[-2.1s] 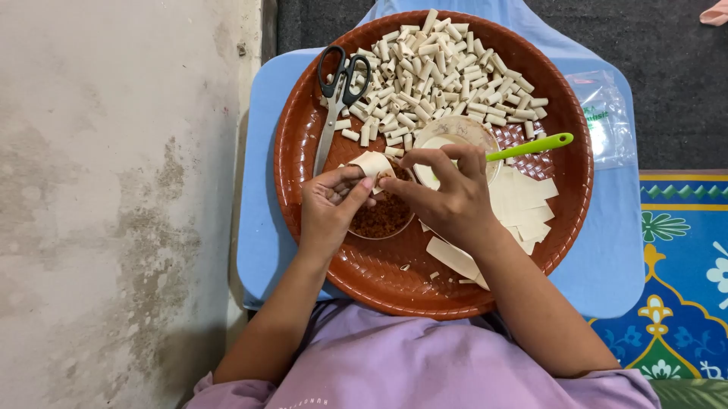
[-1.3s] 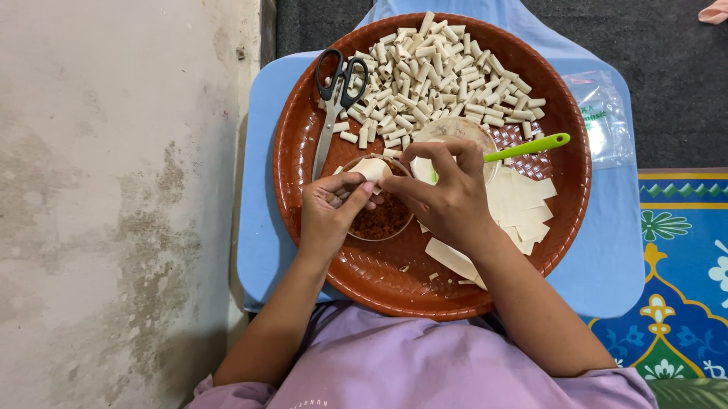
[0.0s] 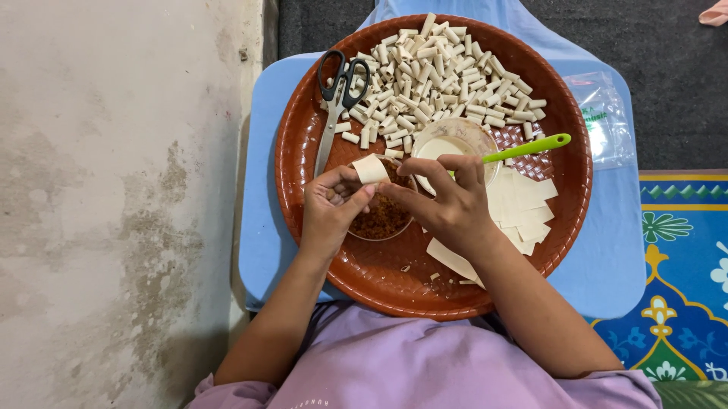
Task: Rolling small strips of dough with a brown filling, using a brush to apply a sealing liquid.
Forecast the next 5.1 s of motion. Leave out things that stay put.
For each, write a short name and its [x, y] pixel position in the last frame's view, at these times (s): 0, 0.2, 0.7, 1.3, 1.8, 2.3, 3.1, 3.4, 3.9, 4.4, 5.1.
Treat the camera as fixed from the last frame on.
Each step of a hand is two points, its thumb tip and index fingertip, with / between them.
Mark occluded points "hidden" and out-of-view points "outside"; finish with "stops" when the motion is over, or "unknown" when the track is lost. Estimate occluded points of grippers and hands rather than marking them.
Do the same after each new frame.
small dough strip: [370, 169] [370, 169] [369, 170] [375, 168] [373, 165] [378, 163] [379, 167] [382, 166] [384, 185] [399, 197] [378, 172]
left hand: [372, 185]/[364, 182] [375, 186]/[368, 183] [383, 191]/[374, 192] [371, 181]/[366, 186] [365, 178]/[357, 174] [378, 192]/[378, 172] [380, 187]/[378, 173] [384, 191]/[379, 171] [379, 193]/[321, 138] [386, 199]/[322, 134] [378, 192]/[346, 140]
right hand: [392, 181]/[390, 189] [389, 180]/[387, 185] [396, 180]/[393, 183] [393, 179]/[389, 184] [393, 178]/[388, 187] [392, 180]/[387, 183] [395, 187]/[380, 179] [394, 186]/[394, 166] [388, 202]/[390, 153] [386, 211]/[388, 156] [390, 190]/[384, 177]

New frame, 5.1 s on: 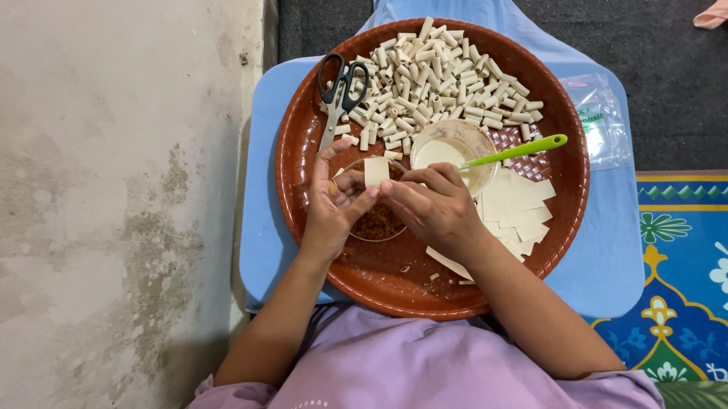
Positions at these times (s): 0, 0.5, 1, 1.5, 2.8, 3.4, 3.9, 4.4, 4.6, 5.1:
small dough strip: [377, 173] [384, 173] [384, 192] [387, 184] [390, 153] [409, 161] [420, 168] stops
green silicone brush: [512, 152] [512, 152] [512, 152] [512, 152] [511, 154] [551, 158] [519, 160] [535, 165] [548, 161] [531, 149]
left hand: [377, 192]/[345, 141] [383, 197]/[333, 141] [383, 198]/[314, 141] [375, 189]/[314, 140] [379, 156]/[334, 134] [400, 167]/[360, 132] [413, 173]/[375, 129] [415, 177]/[381, 133] [413, 176]/[380, 131] [410, 170]/[369, 133]
right hand: [388, 190]/[382, 177] [393, 183]/[403, 154] [391, 194]/[380, 166] [377, 211]/[417, 138] [532, 136]/[536, 146] [630, 150]/[584, 164] [583, 137]/[563, 142] [606, 149]/[566, 159] [604, 141]/[586, 148] [457, 158]/[517, 134]

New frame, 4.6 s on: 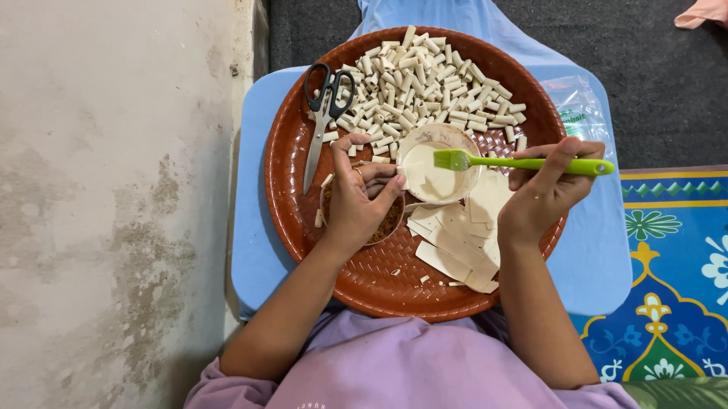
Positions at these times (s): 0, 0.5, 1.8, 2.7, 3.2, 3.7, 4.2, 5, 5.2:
green silicone brush: [522, 164] [502, 153] stops
left hand: [400, 182]/[366, 140] [397, 176]/[356, 142] [397, 182]/[345, 146] [403, 188]/[355, 151] [407, 189]/[356, 147] [402, 186]/[352, 145] [403, 187]/[358, 146] [394, 182]/[343, 144] [395, 182]/[343, 143]
right hand: [579, 144]/[564, 151] [441, 164]/[496, 139] [411, 178]/[411, 182] [394, 205]/[400, 159] [404, 197]/[413, 177] [409, 188]/[418, 179] [399, 207]/[405, 178] [420, 200]/[415, 184] [419, 201]/[409, 187]

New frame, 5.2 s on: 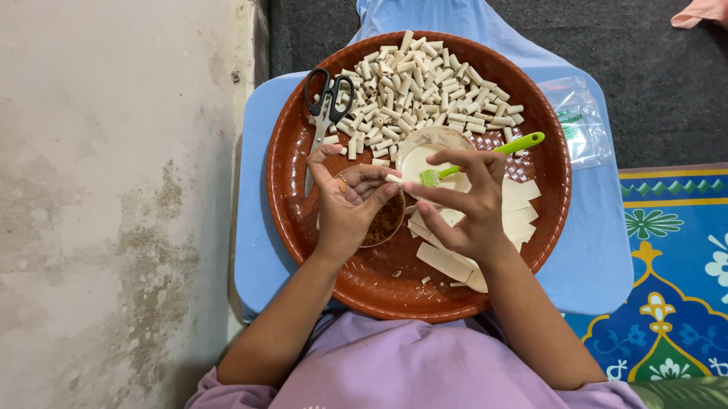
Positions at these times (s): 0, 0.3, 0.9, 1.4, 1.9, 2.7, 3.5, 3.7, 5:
small dough strip: [395, 180] [399, 183] [407, 200] [411, 206] hidden hidden hidden hidden hidden
small dough strip: hidden hidden hidden hidden hidden hidden [463, 219] [412, 214] [311, 177]
left hand: [392, 184]/[340, 146] [396, 186]/[345, 146] [409, 205]/[398, 174] [402, 205]/[368, 151] [401, 196]/[372, 154] [407, 207]/[395, 182] [427, 230]/[423, 193] [411, 216]/[411, 217] [308, 191]/[307, 181]
right hand: [415, 202]/[406, 188] [404, 210]/[391, 186] [408, 222]/[418, 143] [404, 223]/[425, 141] [433, 176]/[469, 118] [497, 193]/[501, 179] [487, 208]/[492, 201] [431, 200]/[435, 195] [354, 200]/[360, 200]

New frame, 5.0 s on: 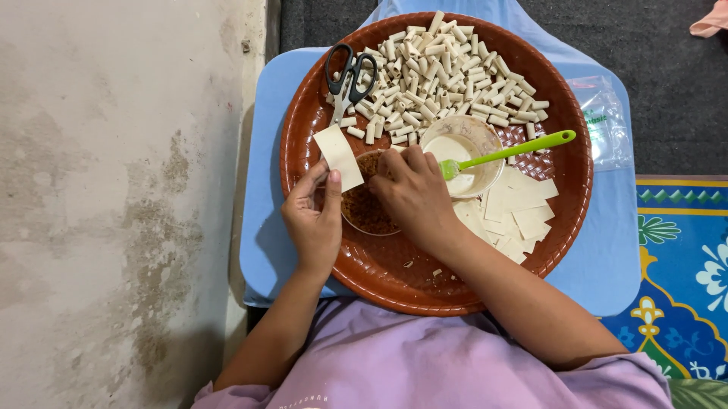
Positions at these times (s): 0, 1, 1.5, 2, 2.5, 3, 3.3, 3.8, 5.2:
small dough strip: [338, 158] [342, 157] [350, 158] [364, 167] [368, 169] stops
left hand: [334, 172]/[333, 162] [338, 173]/[331, 158] [344, 174]/[338, 160] [355, 183]/[352, 161] [357, 184]/[355, 163] [364, 187]/[362, 164] stops
right hand: [375, 186]/[382, 186] [384, 193]/[393, 184] [392, 185]/[399, 179] [381, 179]/[380, 183] [386, 184]/[387, 181] [384, 194]/[384, 189] [384, 191]/[388, 189] [396, 183]/[390, 180] [382, 192]/[387, 187]

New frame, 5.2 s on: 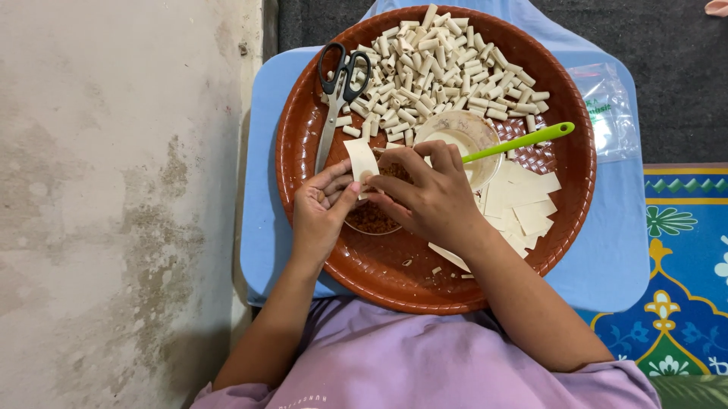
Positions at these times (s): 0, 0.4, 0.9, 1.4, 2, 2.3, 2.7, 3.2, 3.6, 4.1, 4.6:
right hand: [372, 187]/[377, 182] [379, 184]/[379, 184] [402, 164]/[395, 158] [389, 182]/[400, 183] [375, 177]/[381, 175] [369, 185]/[373, 181] [382, 169]/[384, 169] [379, 181]/[376, 171] [372, 180]/[373, 178] [375, 176]/[377, 172] [397, 168]/[386, 170]

